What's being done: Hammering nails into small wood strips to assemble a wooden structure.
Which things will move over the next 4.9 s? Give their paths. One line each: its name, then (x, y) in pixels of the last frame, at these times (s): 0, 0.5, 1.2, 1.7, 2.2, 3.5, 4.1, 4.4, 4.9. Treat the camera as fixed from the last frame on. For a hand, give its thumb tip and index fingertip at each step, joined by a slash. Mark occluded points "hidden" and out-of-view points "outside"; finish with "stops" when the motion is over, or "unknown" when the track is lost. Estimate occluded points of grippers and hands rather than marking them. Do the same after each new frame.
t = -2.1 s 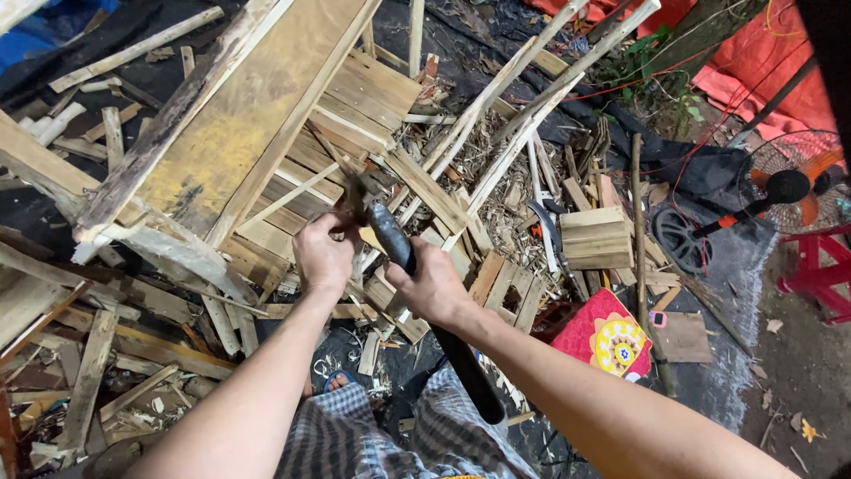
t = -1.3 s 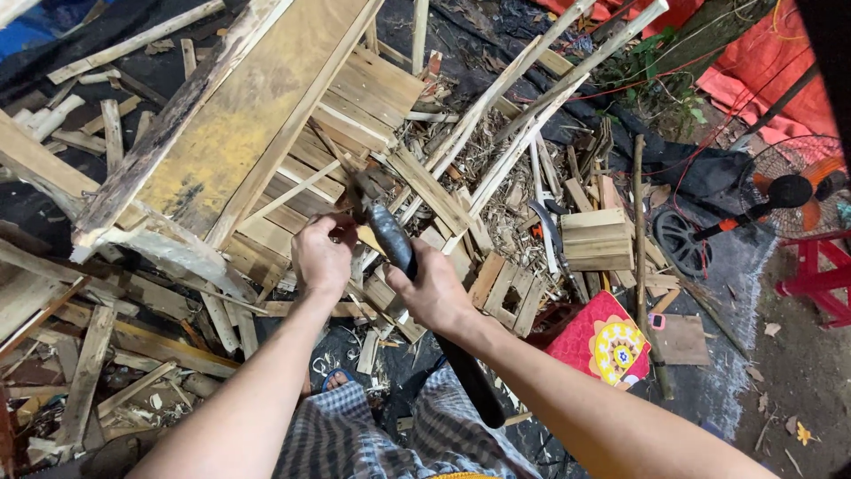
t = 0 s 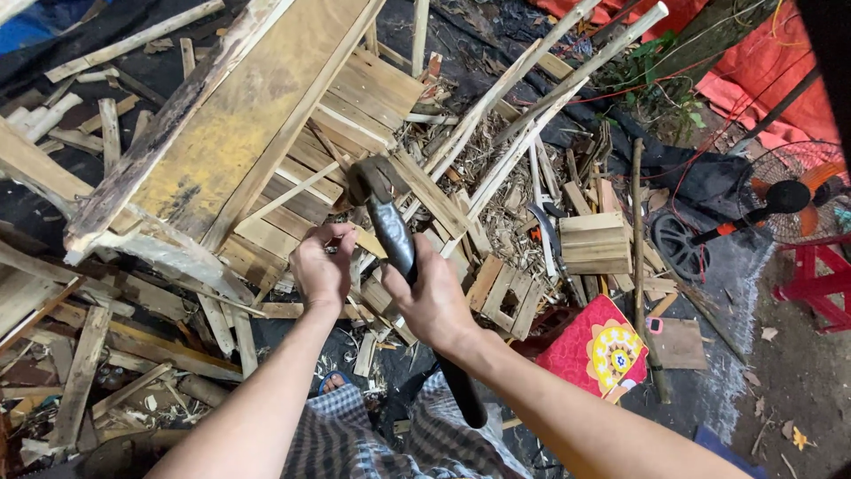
black-handled claw hammer: (414, 279) (413, 294) (412, 288) (413, 285) (422, 291) (422, 262) (426, 269) (428, 267) (432, 294)
right hand: (387, 270)/(393, 259) (383, 289)/(393, 282) (379, 283)/(391, 277) (381, 281)/(393, 276) (395, 285)/(402, 284) (390, 250)/(403, 255) (399, 259)/(406, 270) (400, 251)/(406, 260) (406, 274)/(412, 284)

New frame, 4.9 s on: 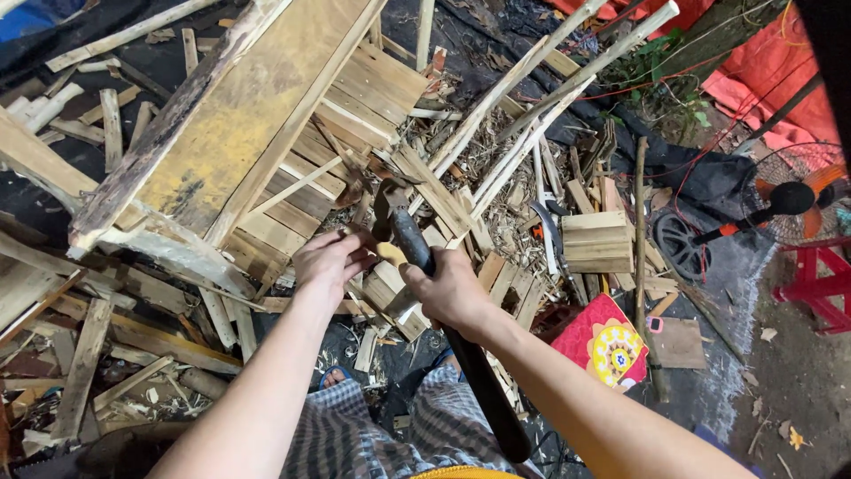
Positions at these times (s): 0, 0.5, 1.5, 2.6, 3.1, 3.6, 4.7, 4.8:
black-handled claw hammer: (435, 290) (435, 300) (434, 300) (430, 301) (425, 299) (417, 294) (415, 285) (412, 288)
thin pale wood strip: (391, 253) (396, 259) (397, 256) (386, 259) (382, 255) (369, 247) (375, 248) (368, 244)
left hand: (354, 238)/(343, 235) (362, 241)/(345, 226) (323, 215)/(334, 216) (348, 231)/(348, 226) (351, 238)/(353, 231) (353, 233)/(355, 231) (343, 222)/(347, 221) (342, 227)/(350, 225)
right hand: (409, 270)/(415, 280) (410, 281)/(413, 287) (412, 283)/(414, 285) (405, 288)/(409, 290) (392, 285)/(404, 287) (383, 288)/(393, 277) (387, 278)/(396, 274) (383, 281)/(393, 280)

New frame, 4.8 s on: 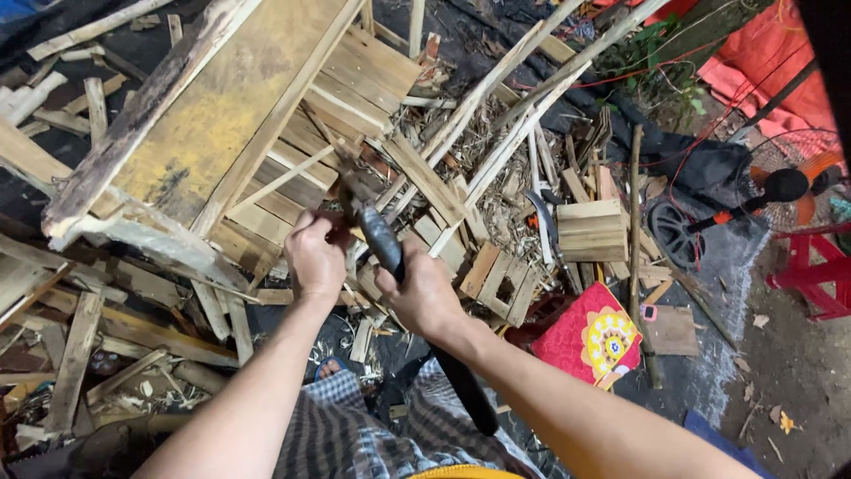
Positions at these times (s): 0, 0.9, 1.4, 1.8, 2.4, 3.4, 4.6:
black-handled claw hammer: (406, 279) (411, 283) (417, 295) (415, 289) (411, 275) (407, 273) (419, 280)
left hand: (336, 219)/(344, 216) (352, 228)/(352, 225) (351, 230)/(351, 222) (349, 225)/(349, 222) (350, 226)/(347, 221) (359, 224)/(354, 223) (340, 226)/(335, 226)
right hand: (376, 272)/(386, 271) (375, 276)/(389, 275) (386, 287)/(397, 284) (384, 284)/(396, 282) (386, 262)/(390, 260) (382, 263)/(388, 260) (392, 268)/(393, 265)

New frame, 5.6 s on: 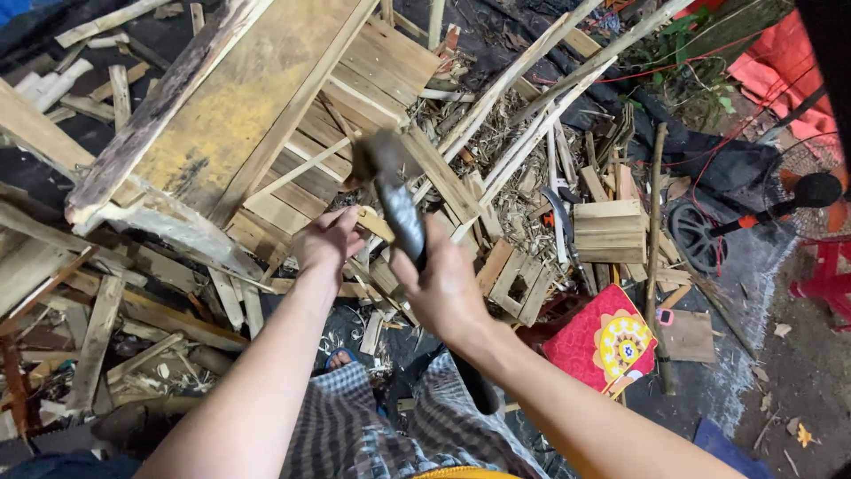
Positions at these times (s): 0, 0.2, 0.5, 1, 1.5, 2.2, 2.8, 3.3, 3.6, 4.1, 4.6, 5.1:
black-handled claw hammer: (422, 261) (424, 265) (426, 275) (445, 280) (470, 300) (577, 413) (558, 463) (568, 430) (545, 359) (482, 347) stops
thin pale wood strip: (382, 229) (381, 227) (386, 231) (395, 240) (399, 246) (408, 254) (403, 253) (400, 255) stops
right hand: (394, 258)/(401, 250) (399, 259)/(405, 253) (397, 265)/(407, 267) (417, 267)/(424, 271) (439, 292)/(445, 292) (562, 408)/(564, 413) (547, 469)/outside (555, 427)/(556, 434) (515, 339)/(516, 336) (458, 334)/(469, 336) (459, 338)/(467, 340) (456, 338)/(462, 341)

